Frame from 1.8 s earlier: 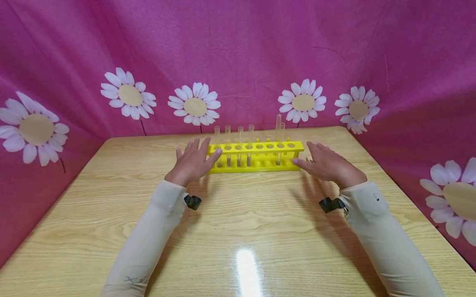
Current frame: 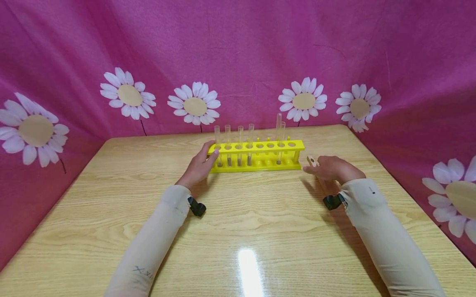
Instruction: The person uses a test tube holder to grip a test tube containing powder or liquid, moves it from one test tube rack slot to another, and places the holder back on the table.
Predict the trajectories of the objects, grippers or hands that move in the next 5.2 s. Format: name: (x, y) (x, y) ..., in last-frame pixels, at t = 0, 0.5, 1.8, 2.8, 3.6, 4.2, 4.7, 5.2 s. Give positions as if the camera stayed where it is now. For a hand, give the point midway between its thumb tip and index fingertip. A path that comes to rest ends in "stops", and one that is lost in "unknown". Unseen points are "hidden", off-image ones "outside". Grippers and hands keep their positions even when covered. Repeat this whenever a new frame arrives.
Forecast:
right hand: (311, 167) (312, 173) (318, 177) (318, 176) (318, 175) (321, 173) (321, 171) (323, 165)

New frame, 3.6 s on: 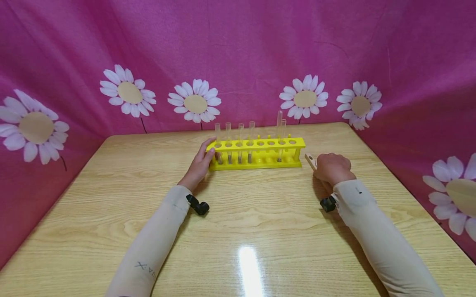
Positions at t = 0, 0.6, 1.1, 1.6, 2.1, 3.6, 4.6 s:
wooden test tube holder: (315, 167) (315, 166) (318, 162) (319, 154) (319, 148) (317, 137) (316, 136)
right hand: (319, 173) (322, 171) (322, 169) (324, 163) (324, 158) (322, 147) (321, 143)

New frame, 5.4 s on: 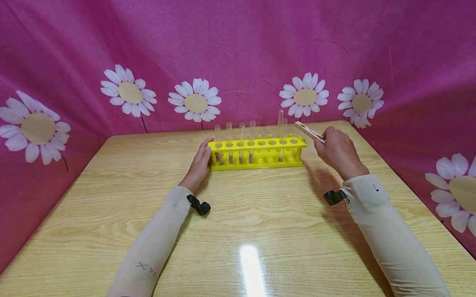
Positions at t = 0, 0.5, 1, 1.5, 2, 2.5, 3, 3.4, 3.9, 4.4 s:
wooden test tube holder: (314, 134) (312, 132) (311, 128) (308, 123) (301, 125) (298, 125) (295, 126) (294, 131) (295, 136) (294, 139)
right hand: (320, 141) (318, 140) (316, 137) (315, 133) (308, 135) (305, 136) (303, 137) (303, 140) (303, 144) (303, 146)

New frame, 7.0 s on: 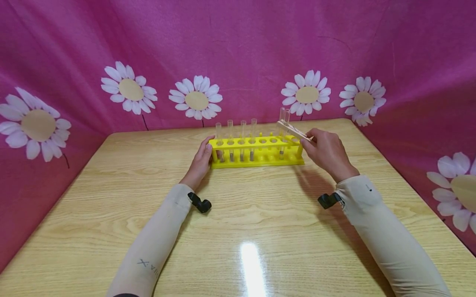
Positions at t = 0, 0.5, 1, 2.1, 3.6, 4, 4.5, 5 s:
wooden test tube holder: (295, 131) (297, 127) (299, 125) (301, 122) stops
glass test tube with dark powder: (285, 131) (286, 128) (288, 124) (290, 121) (291, 118) stops
right hand: (303, 140) (304, 137) (305, 134) (306, 132) (308, 129) (309, 129) unknown

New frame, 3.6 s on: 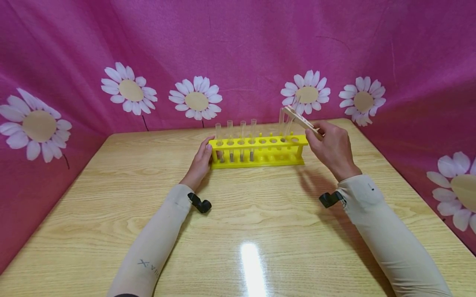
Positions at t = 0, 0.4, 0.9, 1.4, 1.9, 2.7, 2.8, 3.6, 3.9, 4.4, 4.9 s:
wooden test tube holder: (302, 120) (303, 119) (302, 119) (301, 119) (298, 120) (298, 119) (298, 119) (297, 121) (296, 123) (293, 124) (291, 126)
glass test tube with dark powder: (291, 118) (292, 116) (290, 117) (288, 117) (286, 118) (286, 118) (286, 118) (284, 120) (282, 121) (281, 124) (279, 125)

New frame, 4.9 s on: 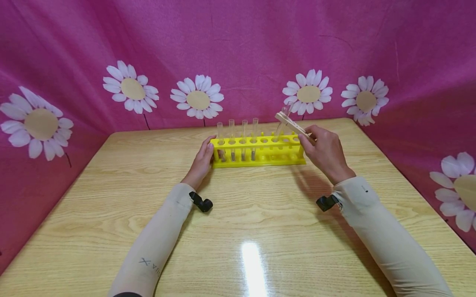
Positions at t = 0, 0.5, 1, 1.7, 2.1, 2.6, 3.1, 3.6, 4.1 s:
wooden test tube holder: (293, 125) (291, 126) (288, 127) (287, 130) (285, 131) (284, 133) (284, 134) (283, 136) (283, 138)
glass test tube with dark powder: (281, 125) (280, 126) (279, 127) (277, 128) (276, 131) (275, 132) (275, 133) (274, 135) (275, 138)
right hand: (300, 135) (298, 137) (296, 139) (294, 140) (293, 142) (291, 143) stops

